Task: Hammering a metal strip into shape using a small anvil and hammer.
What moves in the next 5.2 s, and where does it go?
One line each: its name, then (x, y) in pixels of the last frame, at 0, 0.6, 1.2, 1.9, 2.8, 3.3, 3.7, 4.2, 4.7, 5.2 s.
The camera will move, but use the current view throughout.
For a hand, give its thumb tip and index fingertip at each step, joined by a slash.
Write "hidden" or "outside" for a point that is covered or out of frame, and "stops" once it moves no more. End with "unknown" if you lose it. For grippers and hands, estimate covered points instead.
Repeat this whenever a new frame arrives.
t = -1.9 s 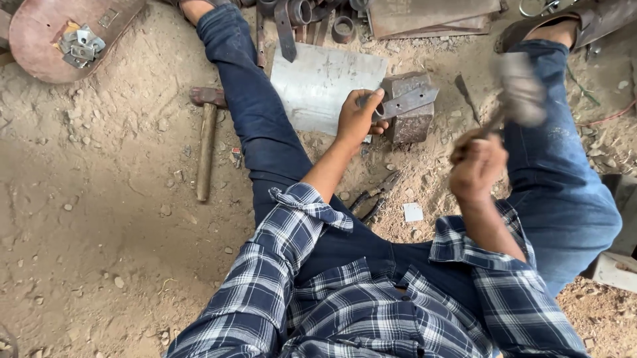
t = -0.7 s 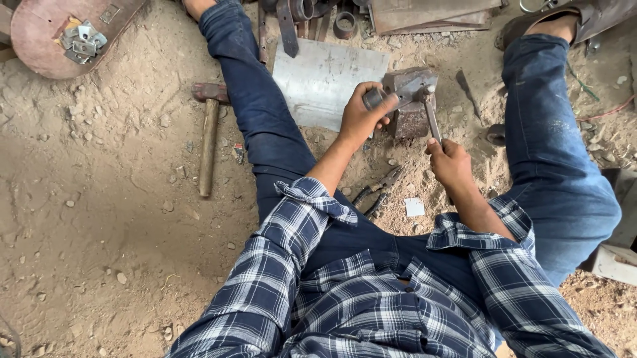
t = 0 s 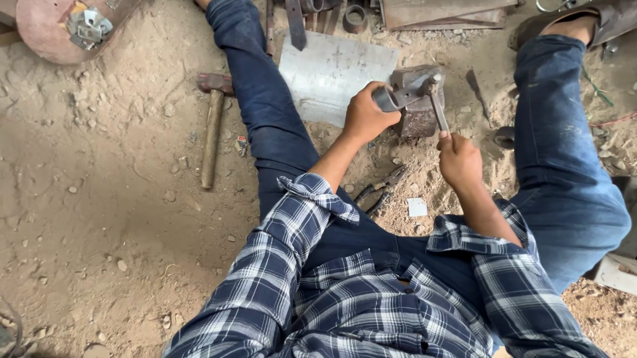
ball-peen hammer with metal handle: (440, 115) (483, 107) (440, 115) (487, 103) (494, 99) (454, 146) (413, 158) stops
left hand: (397, 114)/(389, 91) (400, 115)/(392, 92) (401, 113)/(390, 91) (392, 113)/(386, 92) (389, 110)/(385, 89) (390, 113)/(390, 88) (393, 111)/(386, 88) (387, 114)/(386, 85) (387, 111)/(385, 85) (384, 110)/(383, 86)
right hand: (443, 131)/(442, 152) (474, 130)/(457, 141) (447, 137)/(441, 154) (477, 123)/(473, 127) (472, 121)/(466, 133) (444, 161)/(451, 165) (394, 163)/(396, 159) (376, 141)/(378, 139) (376, 131)/(372, 121) (399, 127)/(398, 123)

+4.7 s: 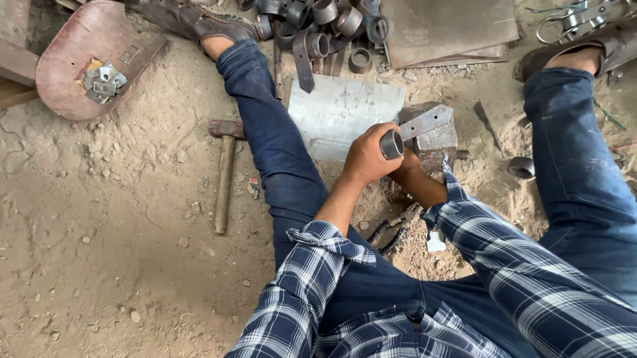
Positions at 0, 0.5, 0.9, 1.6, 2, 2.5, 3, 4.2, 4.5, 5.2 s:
ball-peen hammer with metal handle: (458, 159) (458, 159) (458, 159) (458, 159) (458, 159) (458, 159) (447, 193) (431, 173) (581, 159) (596, 181)
metal strip with ring end: (415, 128) (410, 128) (407, 131) (400, 134) (409, 132) (408, 129) (408, 132) stops
right hand: (385, 164)/(381, 155) (412, 166)/(410, 160) (423, 126)/(421, 121) (416, 119)/(418, 118) (431, 125)/(446, 100) (443, 191)/(449, 192) (444, 194)/(451, 198) (446, 169)/(441, 184) (590, 149)/(544, 167) outside/(588, 156)

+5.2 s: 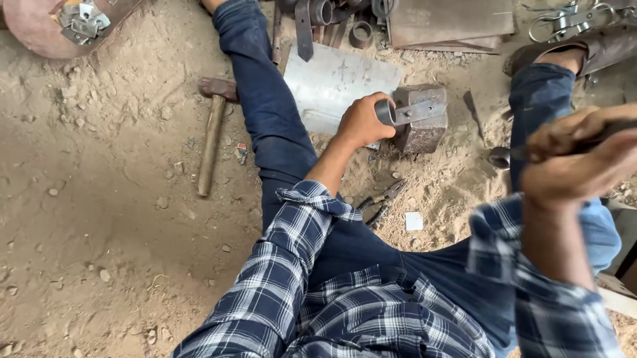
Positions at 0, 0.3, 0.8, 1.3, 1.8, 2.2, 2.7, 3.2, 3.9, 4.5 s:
ball-peen hammer with metal handle: (612, 129) (439, 147) (447, 141) (572, 152) (441, 145) (442, 143) (544, 147) (461, 137) (528, 133) (450, 136)
right hand: (635, 148)/(584, 136) (444, 170)/(433, 180) (445, 157)/(438, 175) (532, 163)/(500, 161) (439, 164)/(434, 180) (435, 161)/(427, 176) (504, 161)/(476, 161) (449, 157)/(440, 176) (488, 160)/(471, 160) (443, 156)/(439, 173)

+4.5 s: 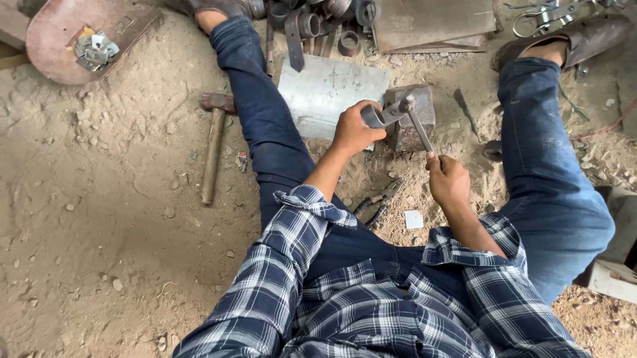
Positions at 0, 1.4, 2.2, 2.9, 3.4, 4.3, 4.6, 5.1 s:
ball-peen hammer with metal handle: (422, 134) (469, 122) (441, 141) (433, 73) (431, 70) (404, 82) (398, 85) (510, 92)
metal strip with ring end: (392, 113) (401, 114) (411, 115) (405, 120) (382, 123) (373, 124) stops
small dark metal pin: hidden hidden hidden (412, 111) (415, 103) (398, 115) (396, 115) (389, 113)
left hand: (382, 132)/(378, 113) (388, 133)/(388, 112) (398, 135)/(397, 119) (394, 143)/(393, 120) (361, 139)/(363, 117) (351, 140)/(355, 120) stops
right hand: (431, 154)/(430, 171) (467, 148)/(460, 164) (443, 161)/(445, 179) (418, 102)/(428, 105) (426, 97)/(427, 107) (406, 107)/(409, 115) (402, 107)/(405, 114) (477, 122)/(470, 125)

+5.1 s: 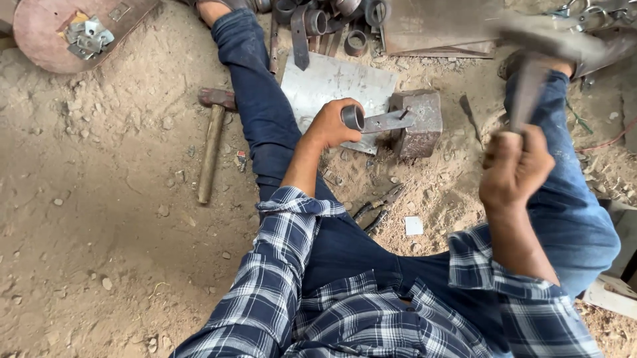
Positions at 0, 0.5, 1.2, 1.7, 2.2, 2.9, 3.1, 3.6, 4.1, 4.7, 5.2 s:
ball-peen hammer with metal handle: (526, 97) (450, 133) (439, 136) (463, 134) (566, 159) (424, 145) (440, 141) (504, 138) (486, 140) (562, 151) (521, 134)
metal strip with ring end: (378, 122) (378, 123) (380, 119) (386, 111) (395, 118) (392, 120) (392, 120) (392, 121) (393, 123) (395, 118) (393, 117)
left hand: (357, 136)/(361, 117) (357, 136)/(360, 117) (358, 133)/(363, 115) (369, 127)/(371, 107) (379, 133)/(379, 115) stops
right hand: (490, 126)/(482, 129) (455, 164)/(449, 177) (440, 163)/(436, 184) (456, 159)/(445, 172) (529, 175)/(501, 174) (430, 166)/(427, 183) (441, 167)/(433, 179) (483, 157)/(469, 166) (463, 151)/(468, 150) (526, 163)/(501, 162) (500, 158)/(484, 154)

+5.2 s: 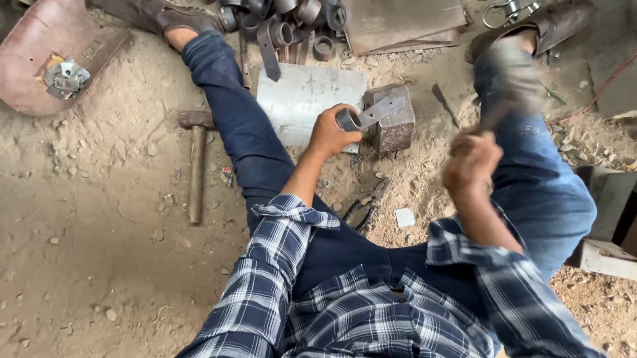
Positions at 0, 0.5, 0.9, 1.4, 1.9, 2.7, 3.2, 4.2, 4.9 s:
ball-peen hammer with metal handle: (493, 117) (423, 124) (414, 127) (412, 129) (412, 130) (410, 130) (410, 130) (466, 106) (460, 103)
metal strip with ring end: (370, 115) (339, 104) (325, 111) (325, 111) (325, 111) (325, 111) (325, 110) (395, 110) (401, 105)
left hand: (358, 135)/(356, 118) (335, 123)/(326, 108) (334, 138)/(318, 122) (336, 141)/(312, 118) (332, 139)/(310, 120) (332, 138)/(310, 120) (333, 140)/(310, 121) (369, 95)/(387, 110) (390, 109)/(362, 85)
right hand: (476, 142)/(461, 141) (429, 145)/(429, 162) (422, 148)/(421, 166) (419, 151)/(420, 169) (417, 151)/(419, 169) (416, 152)/(418, 166) (414, 152)/(418, 167) (453, 134)/(452, 145) (446, 130)/(449, 145)

